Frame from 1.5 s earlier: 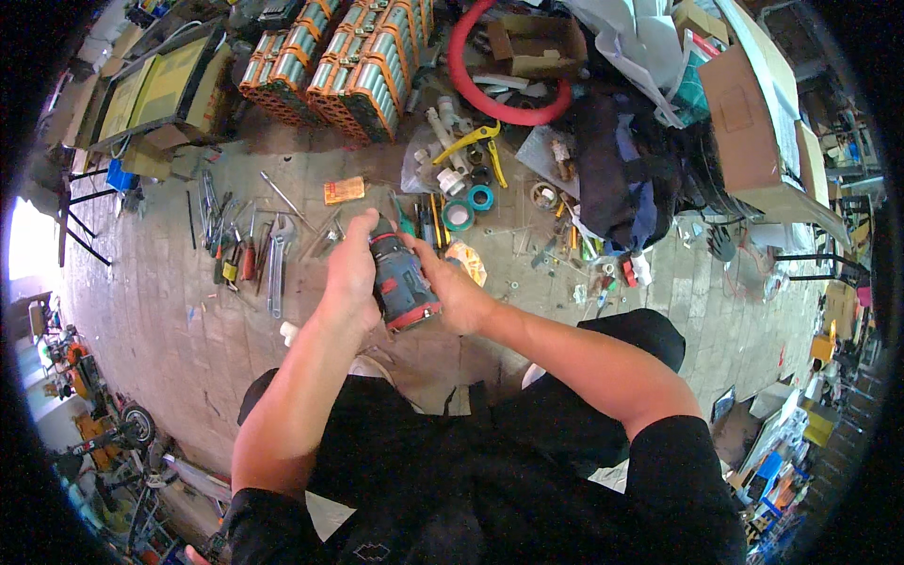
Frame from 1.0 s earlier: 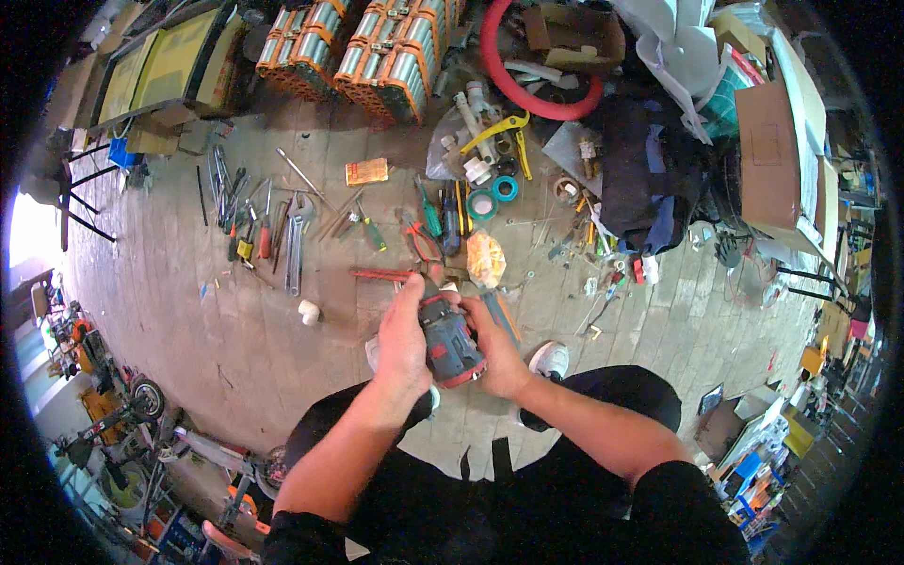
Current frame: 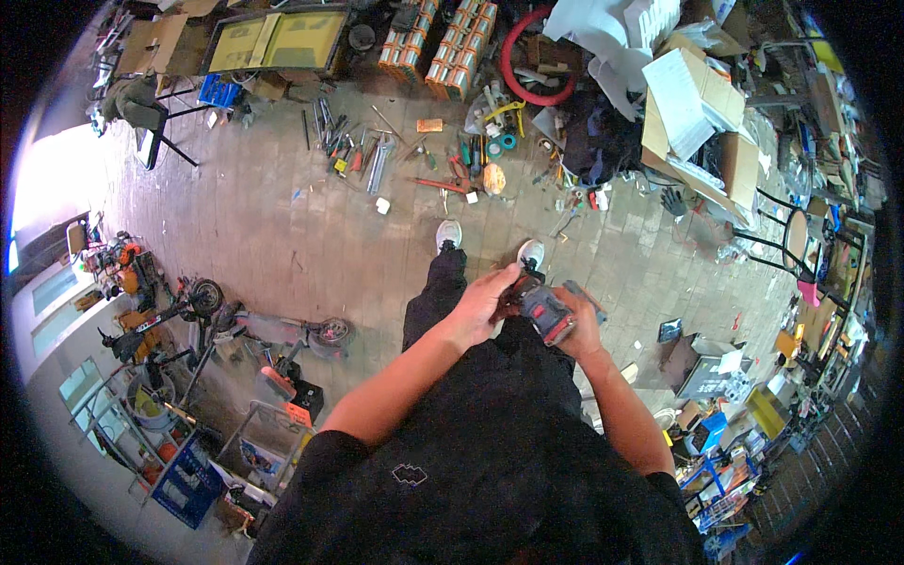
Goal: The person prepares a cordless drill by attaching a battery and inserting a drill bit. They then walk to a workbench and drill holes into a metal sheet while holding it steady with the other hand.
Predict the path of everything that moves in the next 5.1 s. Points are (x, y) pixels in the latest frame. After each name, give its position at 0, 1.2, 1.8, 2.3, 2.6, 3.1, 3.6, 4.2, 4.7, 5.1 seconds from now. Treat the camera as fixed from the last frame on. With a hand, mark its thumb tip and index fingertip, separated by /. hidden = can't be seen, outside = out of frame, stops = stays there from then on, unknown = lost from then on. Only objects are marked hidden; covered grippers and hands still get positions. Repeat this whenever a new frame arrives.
grey and red cordless drill: (547, 312) (654, 423) (708, 456) (768, 437) (773, 415) (805, 407) (817, 406) (828, 399) (835, 395) (844, 393)
left hand: (513, 266)/(525, 275) (707, 396)/(698, 403) (757, 444)/(751, 443) (802, 421)/(796, 422) (808, 404)/(800, 404) (828, 397)/(824, 396) (837, 398)/(833, 399) (843, 390)/(841, 389) stops
right hand: (540, 323)/(546, 296) (621, 392)/(631, 387) (704, 429)/(710, 412) (760, 412)/(759, 403) (757, 393)/(756, 392) (796, 385)/(799, 384) (807, 387)/(805, 389) (822, 380)/(824, 377) (831, 389)/(831, 378) unknown

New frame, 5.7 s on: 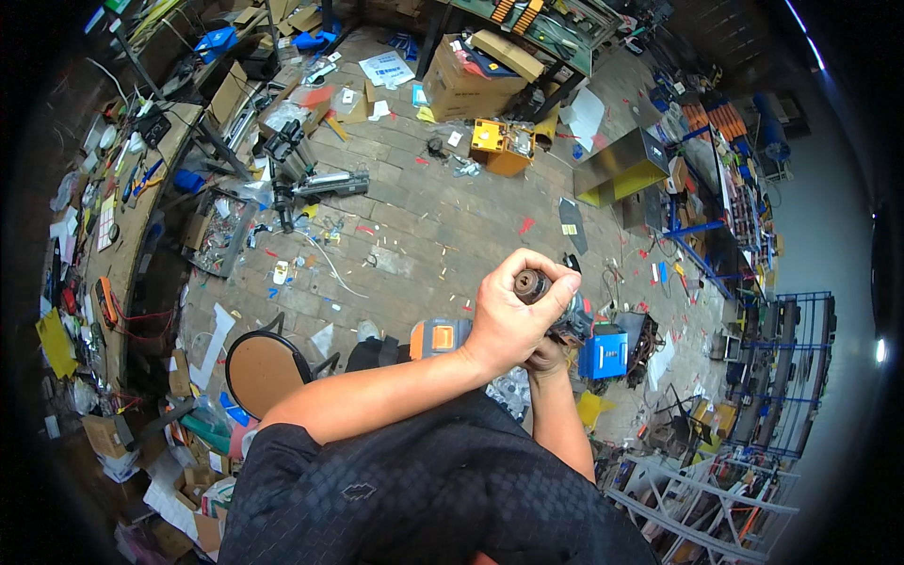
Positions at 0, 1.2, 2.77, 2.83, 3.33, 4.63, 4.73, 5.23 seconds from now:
grey and red cordless drill: (559, 314) (591, 304) (535, 284) (535, 285) (541, 284) (485, 289) (479, 303) (474, 351)
left hand: (574, 282)/(562, 277) (597, 277)/(586, 274) (505, 257)/(506, 239) (507, 262)/(505, 242) (530, 291)/(519, 251) (505, 252)/(496, 239) (496, 270)/(488, 264) (477, 330)/(471, 324)

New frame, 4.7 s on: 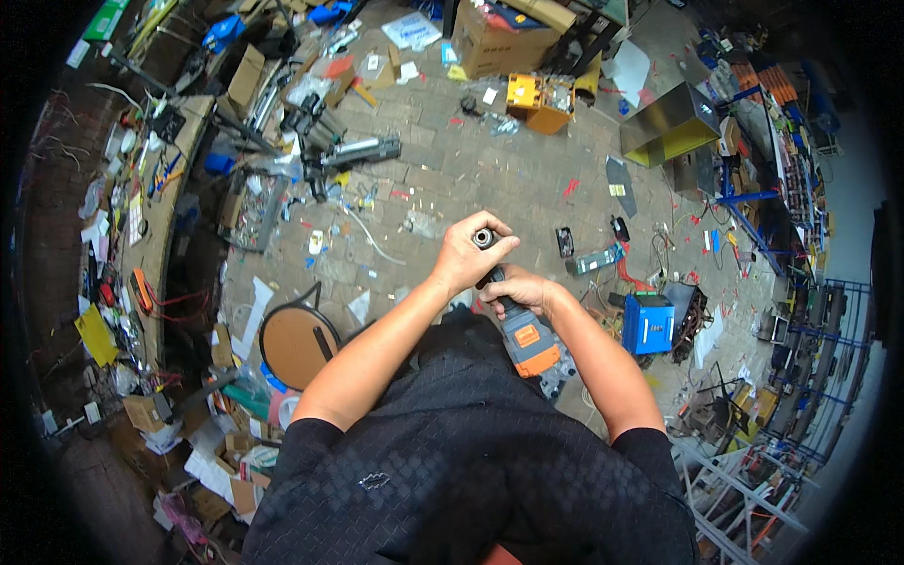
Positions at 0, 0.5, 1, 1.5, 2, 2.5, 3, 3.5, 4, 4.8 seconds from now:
grey and red cordless drill: (496, 278) (494, 329) (490, 330) (481, 337) (479, 334) (482, 332) (488, 332) stops
left hand: (513, 242)/(505, 235) (495, 307)/(489, 300) (491, 310)/(486, 302) (481, 324)/(481, 299) (478, 320)/(477, 296) (483, 318)/(482, 294) (489, 318)/(488, 293) stops
right hand: (482, 294)/(485, 292) (484, 345)/(486, 338) (483, 344)/(482, 335) (477, 356)/(478, 351) (480, 353)/(479, 347) (481, 351)/(481, 345) (486, 350)/(485, 343) stops

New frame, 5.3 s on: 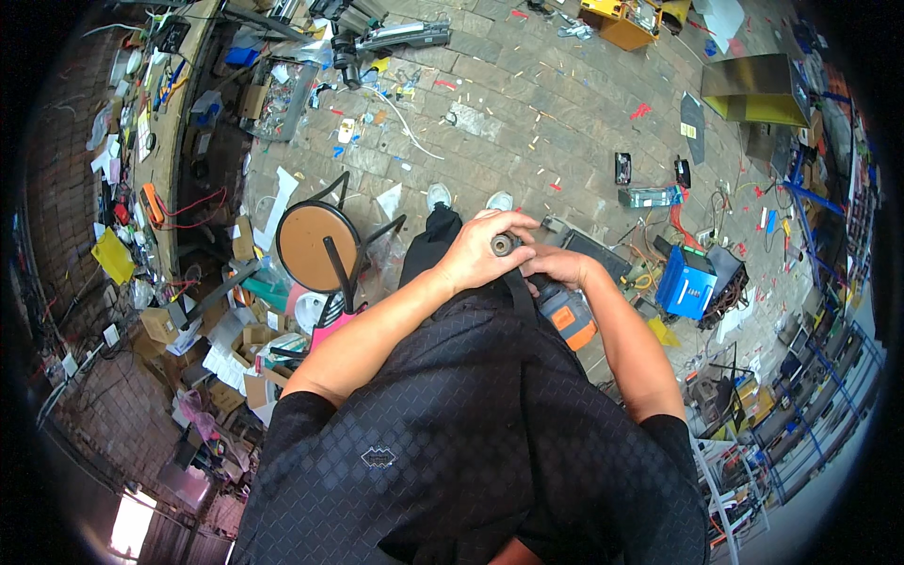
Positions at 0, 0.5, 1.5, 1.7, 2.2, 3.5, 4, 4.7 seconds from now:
grey and red cordless drill: (525, 271) (520, 271) (517, 280) (516, 280) (513, 283) (507, 276) (510, 269) (500, 263)
left hand: (529, 253)/(534, 225) (520, 250)/(525, 232) (520, 261)/(512, 252) (518, 262)/(510, 254) (517, 261)/(504, 253) (510, 258)/(502, 237) (503, 251)/(493, 243) (500, 242)/(492, 233)
right hand: (519, 269)/(519, 275) (514, 272)/(518, 278) (508, 279)/(512, 284) (507, 279)/(510, 283) (505, 281)/(504, 284) (502, 278)/(502, 277) (508, 248)/(497, 270) (490, 261)/(505, 250)

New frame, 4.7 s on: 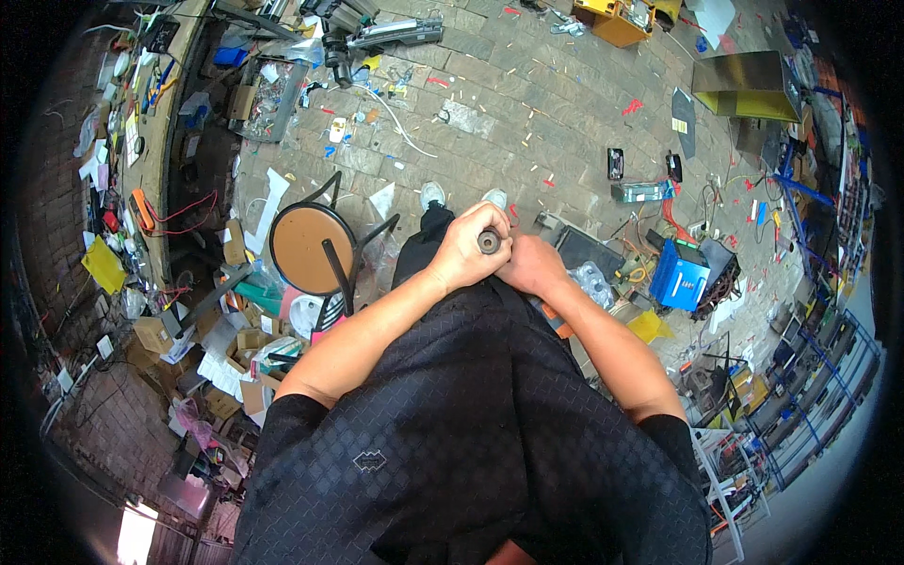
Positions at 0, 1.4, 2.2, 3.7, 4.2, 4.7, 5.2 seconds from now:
left hand: (507, 242)/(500, 234) (504, 251)/(490, 249) stops
right hand: (494, 261)/(508, 249) (494, 273)/(487, 273) (497, 272)/(492, 270) (506, 243)/(502, 258) (494, 271)/(489, 266) stops

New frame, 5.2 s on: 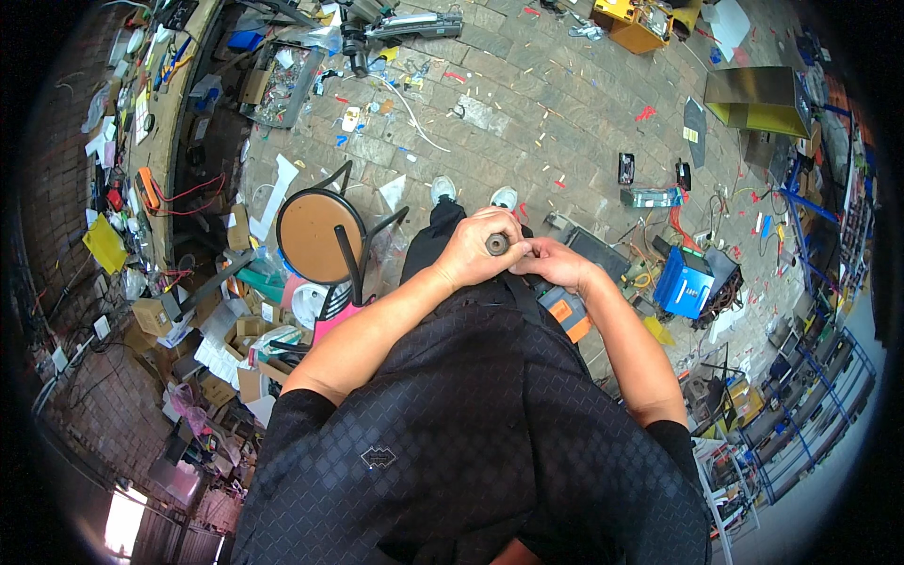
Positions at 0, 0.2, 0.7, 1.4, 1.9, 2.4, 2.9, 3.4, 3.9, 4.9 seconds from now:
grey and red cordless drill: (521, 274) (521, 275) (524, 274) (525, 277) (526, 278) (527, 277) (529, 274) (554, 196) (569, 210) (560, 205)
left hand: (525, 245)/(511, 245) (524, 246)/(510, 245) (525, 246)/(512, 245) (527, 252)/(512, 249) (527, 248)/(511, 246) (527, 249)/(512, 247) (530, 250)/(516, 246) (540, 252)/(526, 189) (554, 259)/(544, 194) (552, 250)/(535, 212)
right hand: (510, 269)/(506, 266) (510, 269)/(506, 267) (511, 269)/(504, 264) (513, 274)/(507, 271) (513, 273)/(505, 269) (514, 273)/(508, 272) (516, 269)/(511, 269) (549, 229)/(559, 193) (543, 220)/(580, 176) (548, 223)/(570, 195)

